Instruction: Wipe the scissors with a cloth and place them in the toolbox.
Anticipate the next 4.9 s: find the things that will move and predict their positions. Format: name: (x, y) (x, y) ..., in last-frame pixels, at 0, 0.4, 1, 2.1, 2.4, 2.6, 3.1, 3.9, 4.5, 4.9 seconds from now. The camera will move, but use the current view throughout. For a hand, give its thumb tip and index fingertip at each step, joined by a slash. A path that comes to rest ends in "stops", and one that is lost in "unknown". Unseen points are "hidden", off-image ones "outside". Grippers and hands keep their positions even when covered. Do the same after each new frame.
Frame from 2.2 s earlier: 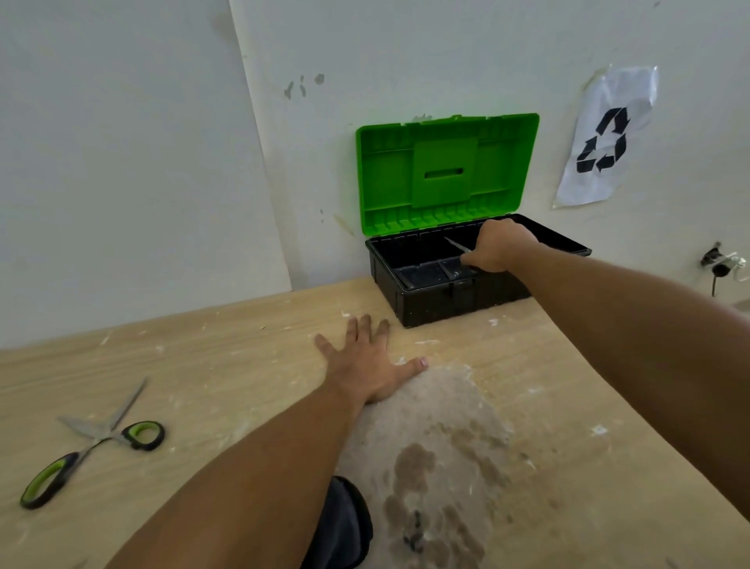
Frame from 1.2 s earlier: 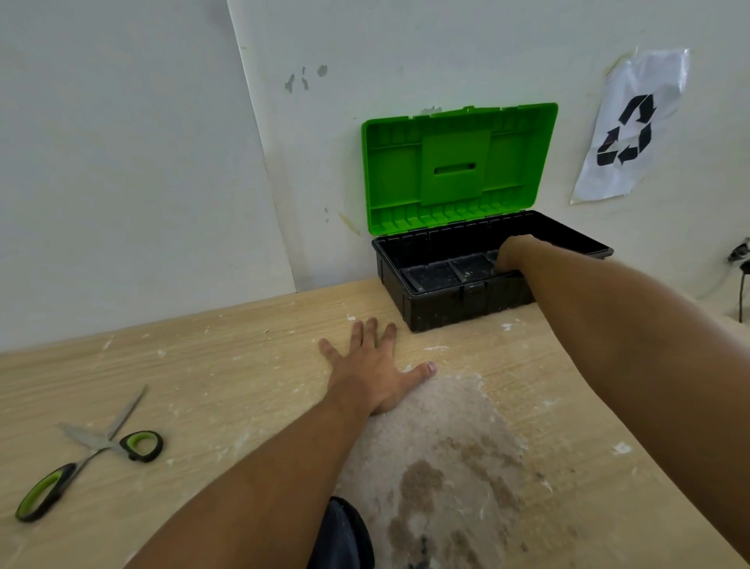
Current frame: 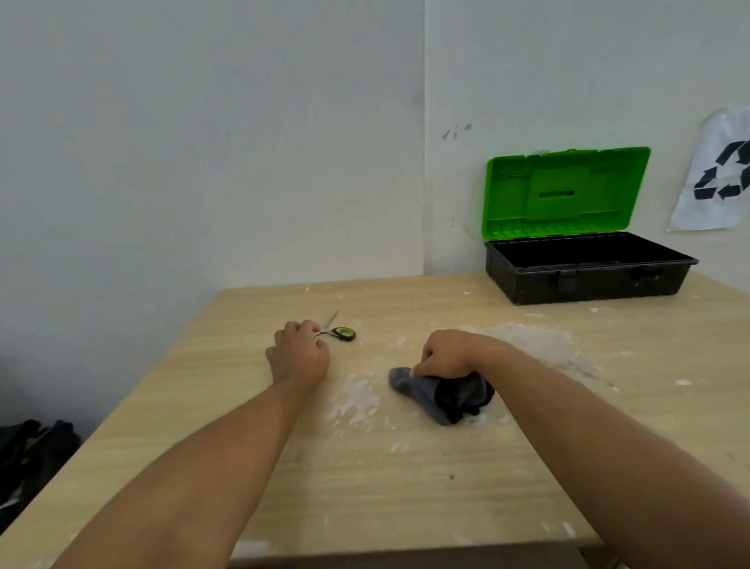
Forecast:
scissors with black and green handles: (325, 332) (324, 332) (345, 330) (393, 328) (396, 327) (394, 327) (395, 345) (400, 357) (397, 355) (400, 350)
grey cloth with black edging: (445, 394) (433, 388) (419, 375) (415, 343) (432, 351) (440, 340) (465, 334) (449, 379) (447, 376) (445, 375)
left hand: (316, 341)/(317, 331) (305, 346)/(295, 332) (331, 340)/(324, 345) (399, 326)/(370, 340) (404, 326)/(373, 338) (402, 330)/(372, 341) (405, 348)/(360, 354) (415, 376)/(369, 363) (409, 373)/(370, 364) (413, 369)/(371, 360)
right hand: (405, 371)/(434, 376) (406, 363)/(423, 357) (390, 330)/(403, 335) (405, 329)/(394, 306) (418, 320)/(402, 298) (431, 311)/(417, 291) (471, 293)/(464, 283) (428, 347)/(413, 358) (431, 345)/(415, 356) (431, 343)/(416, 351)

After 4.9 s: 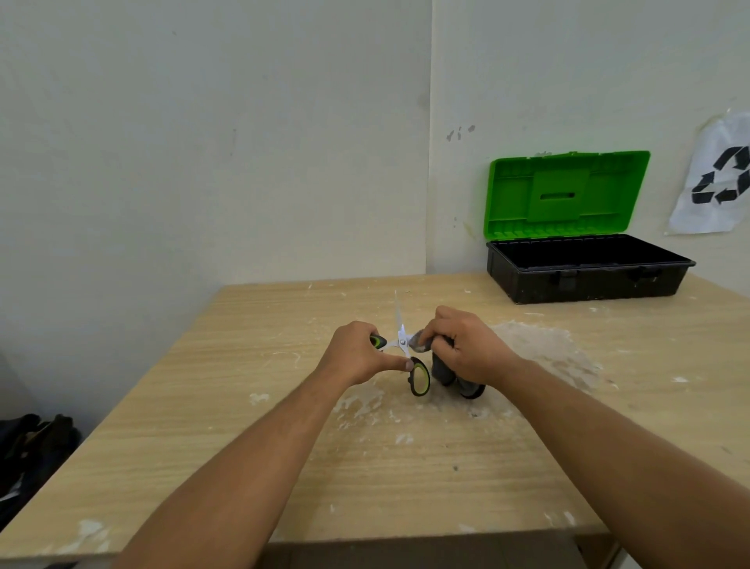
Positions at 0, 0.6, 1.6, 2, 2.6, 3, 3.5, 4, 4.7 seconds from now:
scissors with black and green handles: (403, 346) (403, 344) (399, 348) (403, 351) (391, 345) (397, 328) (397, 330) (398, 335) (393, 329)
grey cloth with black edging: (448, 370) (450, 379) (442, 383) (438, 359) (463, 319) (444, 370) (448, 368) (450, 365) (471, 390)
left hand: (417, 364)/(375, 355) (419, 356)/(375, 350) (414, 351)/(378, 352) (414, 361)/(379, 354) (401, 347)/(360, 352) (411, 343)/(373, 343) (408, 341)/(370, 345) (410, 345)/(370, 346) (407, 340)/(359, 341)
right hand: (435, 338)/(420, 346) (424, 350)/(410, 347) (409, 351)/(392, 336) (419, 324)/(402, 315) (482, 267)/(475, 281) (418, 322)/(414, 318) (432, 320)/(424, 329) (433, 322)/(420, 324) (413, 342)/(431, 357)

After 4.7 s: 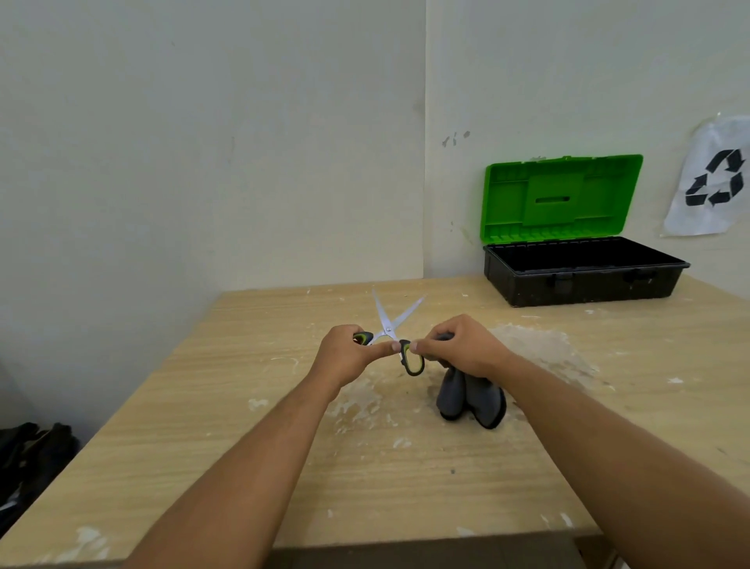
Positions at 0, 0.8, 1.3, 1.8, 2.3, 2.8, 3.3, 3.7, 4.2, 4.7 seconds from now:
scissors with black and green handles: (389, 333) (402, 332) (383, 326) (374, 325) (385, 323) (391, 321) (391, 321) (391, 319) (393, 323) (387, 320)
grey cloth with black edging: (468, 393) (448, 391) (434, 369) (406, 382) (417, 377) (423, 369) (418, 363) (419, 369) (424, 368) (415, 370)
left hand: (403, 344)/(356, 346) (408, 342)/(402, 334) (346, 314)/(365, 317) (343, 311)/(358, 317) (358, 307)/(371, 313) (368, 300)/(378, 307) (371, 299)/(381, 305) (375, 299)/(387, 305) (370, 302)/(384, 308) (364, 304)/(379, 311)
right hand: (410, 346)/(427, 361) (408, 329)/(420, 349) (418, 315)/(424, 306) (393, 341)/(378, 315) (403, 331)/(395, 316) (408, 323)/(408, 316) (409, 325)/(406, 314) (403, 333)/(399, 327) (405, 329)/(405, 325) (403, 335)/(394, 322)

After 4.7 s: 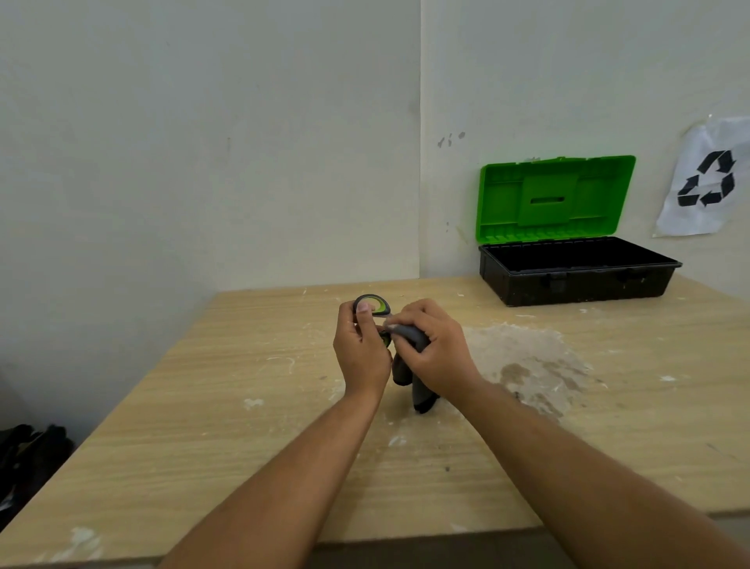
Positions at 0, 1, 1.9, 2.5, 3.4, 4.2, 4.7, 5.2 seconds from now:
scissors with black and green handles: (382, 319) (381, 321) (372, 324) (362, 324) (363, 321) (367, 326) (360, 330) (347, 332)
grey cloth with black edging: (410, 368) (413, 372) (397, 345) (437, 379) (411, 370) (406, 382) (393, 350) (449, 371)
left hand: (359, 303)/(375, 310) (359, 303)/(375, 308) (339, 314)/(363, 319) (321, 313)/(342, 319) (330, 311)/(336, 318) (336, 313)/(345, 314) (335, 318)/(344, 319) (316, 319)/(326, 325)
right hand: (398, 334)/(390, 321) (395, 338)/(388, 332) (402, 347)/(380, 311) (441, 337)/(424, 302) (406, 347)/(392, 320) (396, 346)/(377, 320) (379, 341)/(376, 319) (433, 321)/(425, 313)

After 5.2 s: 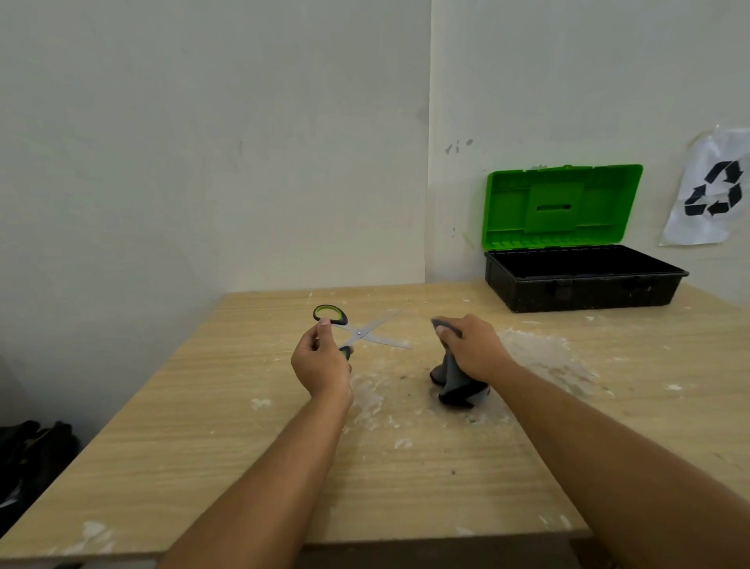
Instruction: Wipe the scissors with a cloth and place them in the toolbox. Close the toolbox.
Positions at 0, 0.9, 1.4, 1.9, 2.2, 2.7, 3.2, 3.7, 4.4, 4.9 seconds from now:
scissors with black and green handles: (355, 334) (358, 321) (383, 313) (428, 310) (445, 312) (478, 306) (561, 287) (620, 256) hidden hidden
grey cloth with black edging: (455, 375) (449, 389) (440, 400) (440, 400) (440, 400) (440, 400) (440, 400) (440, 400) hidden hidden
left hand: (324, 321)/(334, 327) (326, 320)/(336, 326) (360, 324)/(367, 323) (397, 310)/(407, 321) (424, 313)/(434, 323) (461, 309)/(469, 321) (544, 304)/(522, 315) (546, 316)/(493, 288) (545, 324)/(498, 297) (544, 324)/(499, 297)
right hand: (439, 326)/(432, 318) (436, 346)/(430, 358) (392, 330)/(391, 346) (443, 321)/(440, 331) (457, 319)/(455, 327) (492, 307)/(482, 325) (548, 280)/(564, 302) (613, 265)/(633, 275) (617, 280)/(629, 271) (620, 277)/(630, 273)

